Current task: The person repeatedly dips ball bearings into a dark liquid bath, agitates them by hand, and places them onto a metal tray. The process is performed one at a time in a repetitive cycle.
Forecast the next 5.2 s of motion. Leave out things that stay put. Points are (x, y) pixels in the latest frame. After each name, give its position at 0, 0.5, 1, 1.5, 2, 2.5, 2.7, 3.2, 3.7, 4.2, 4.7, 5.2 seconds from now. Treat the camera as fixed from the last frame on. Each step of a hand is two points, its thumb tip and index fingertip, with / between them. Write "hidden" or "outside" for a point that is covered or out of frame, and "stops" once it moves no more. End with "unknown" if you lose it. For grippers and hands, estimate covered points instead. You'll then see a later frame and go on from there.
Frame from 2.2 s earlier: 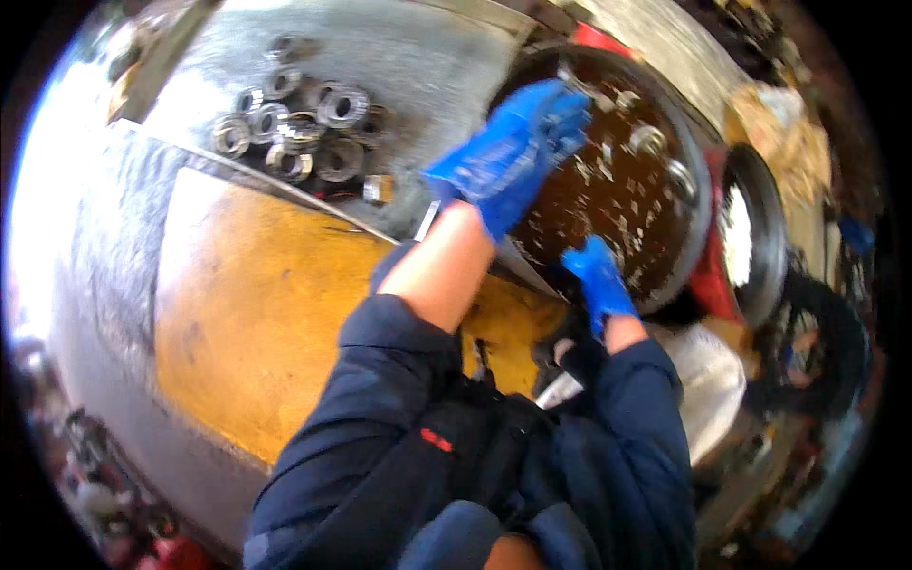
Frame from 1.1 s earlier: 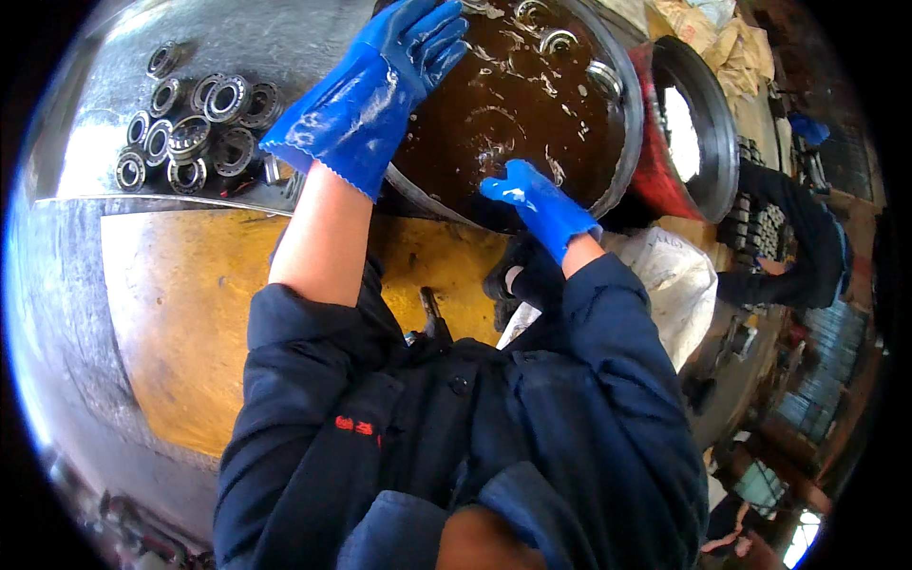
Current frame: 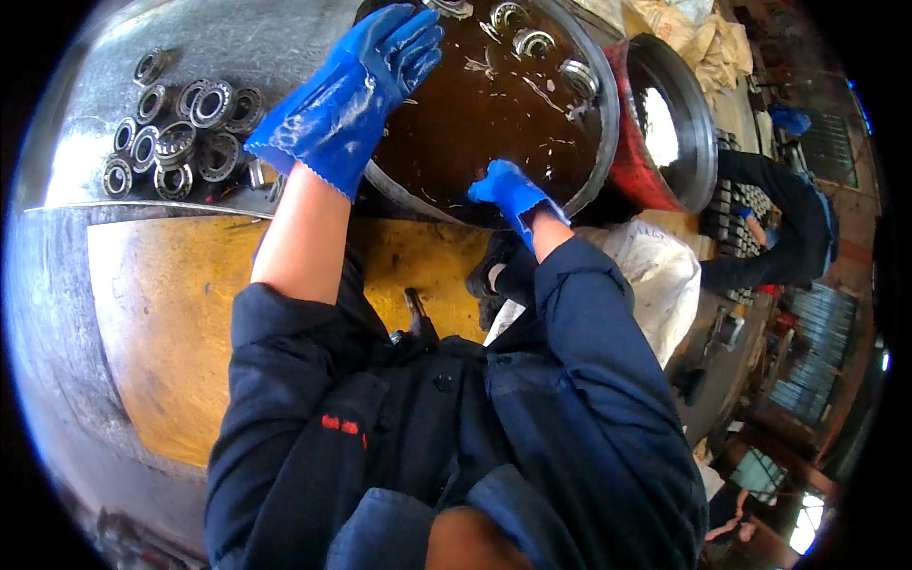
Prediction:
left hand: (385, 19)/(419, 9) (394, 15)/(427, 8) (394, 16)/(424, 7) (387, 12)/(420, 2) (390, 8)/outside (377, 9)/outside (384, 5)/outside outside outside outside stops
right hand: (479, 194)/(487, 181) (480, 186)/(491, 171) (488, 189)/(497, 175) (498, 193)/(497, 179) (490, 190)/(493, 180) (481, 178)/(480, 175) (487, 184)/(493, 174) (500, 188)/(502, 173) (500, 183)/(500, 174) (493, 181)/(500, 169) stops

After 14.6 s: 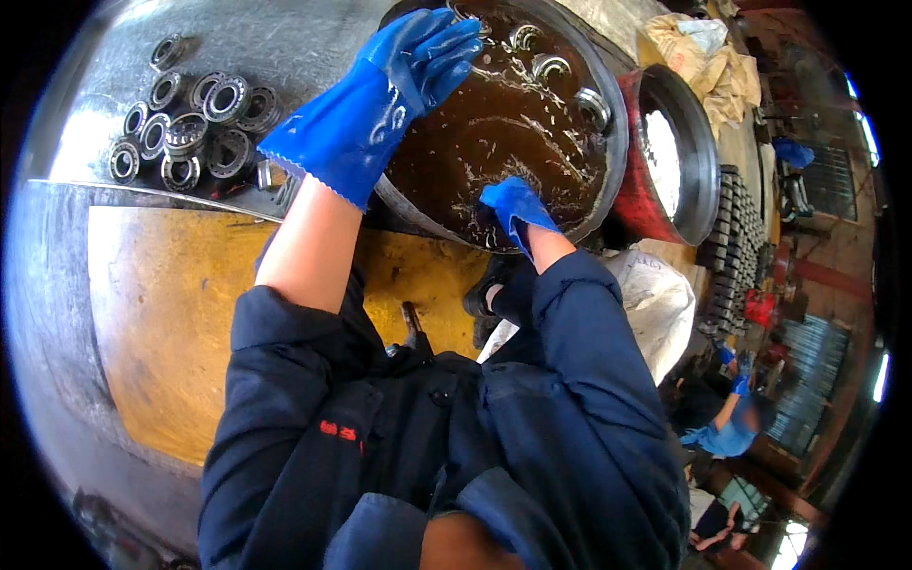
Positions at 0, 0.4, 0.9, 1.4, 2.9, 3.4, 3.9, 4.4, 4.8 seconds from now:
large steel roller bearing: hidden (483, 185) (543, 165) (583, 159) (508, 143) (497, 130) (505, 135) (522, 146) (527, 148)
left hand: (419, 17)/(449, 13) (436, 32)/(465, 26) (408, 69)/(426, 70) (434, 88)/(446, 95) (469, 94)/(491, 104) (449, 80)/(479, 91) (454, 86)/(463, 80) (480, 110)/(482, 107) (495, 116)/(504, 119)
right hand: (482, 200)/(487, 194) (488, 193)/(492, 181) (546, 169)/(541, 164) (579, 160)/(567, 154) (555, 142)/(524, 135) (540, 118)/(511, 114) (556, 126)/(530, 121) (525, 129)/(523, 117) (542, 141)/(515, 133)

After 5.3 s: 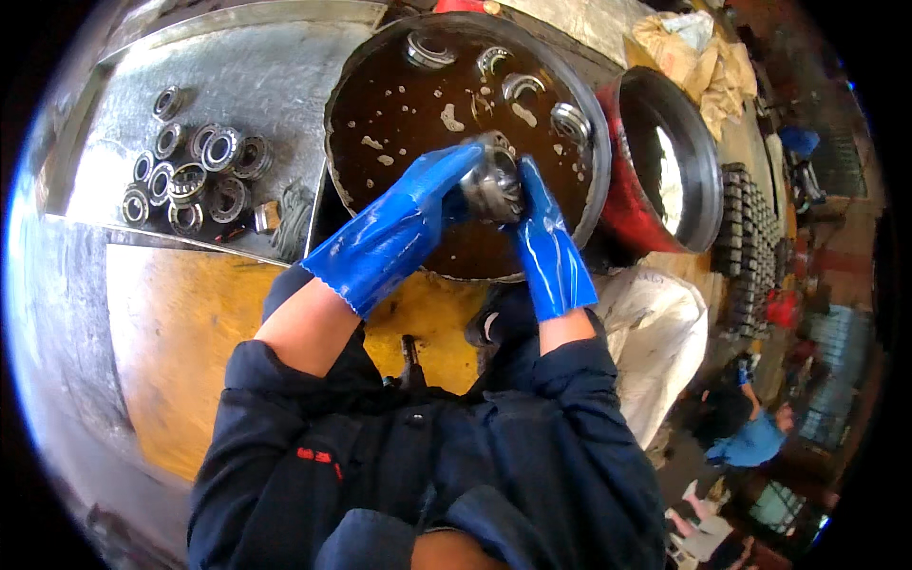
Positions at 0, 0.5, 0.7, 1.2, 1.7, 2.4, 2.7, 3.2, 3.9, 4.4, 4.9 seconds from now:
large steel roller bearing: (492, 181) (472, 178) (492, 193) (248, 150) (227, 125) (203, 95) stops
left hand: (483, 158)/(502, 155) (489, 170)/(497, 165) (500, 187)/(513, 181) (256, 174)/(249, 140) (286, 113)/(300, 90) (296, 72)/(318, 55) (297, 67)/(325, 51) (320, 63)/(344, 57) (340, 64)/(369, 56) stops
right hand: (525, 161)/(501, 156) (537, 168)/(521, 167) (537, 176)/(515, 175) (505, 178)/(490, 175) (480, 204)/(481, 198) (506, 201)/(526, 192) (495, 210)/(500, 202) (474, 204)/(475, 195) (477, 207)/(477, 201) (482, 198)/(482, 197) (485, 203)/(489, 195)

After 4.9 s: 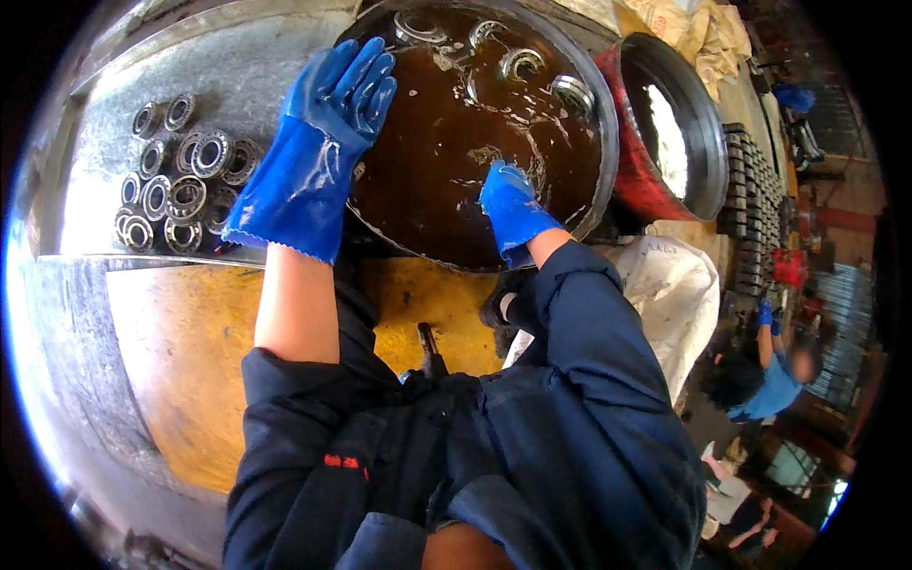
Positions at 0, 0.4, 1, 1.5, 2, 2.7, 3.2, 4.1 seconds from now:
steel bearing: (502, 170) (501, 166) (499, 160) (485, 203) (488, 194) hidden hidden hidden
left hand: (328, 55)/(361, 41) (326, 58)/(358, 43) (340, 56)/(372, 41) (350, 58)/(381, 44) (442, 195)/(442, 178) (438, 198)/(439, 186) (431, 207)/(431, 197) (435, 202)/(435, 193)
right hand: (493, 185)/(497, 176) (499, 188)/(498, 181) (486, 191)/(494, 187) (480, 205)/(490, 193) (466, 208)/(478, 192) (473, 195)/(481, 183) (472, 188)/(482, 189) (477, 175)/(461, 180)

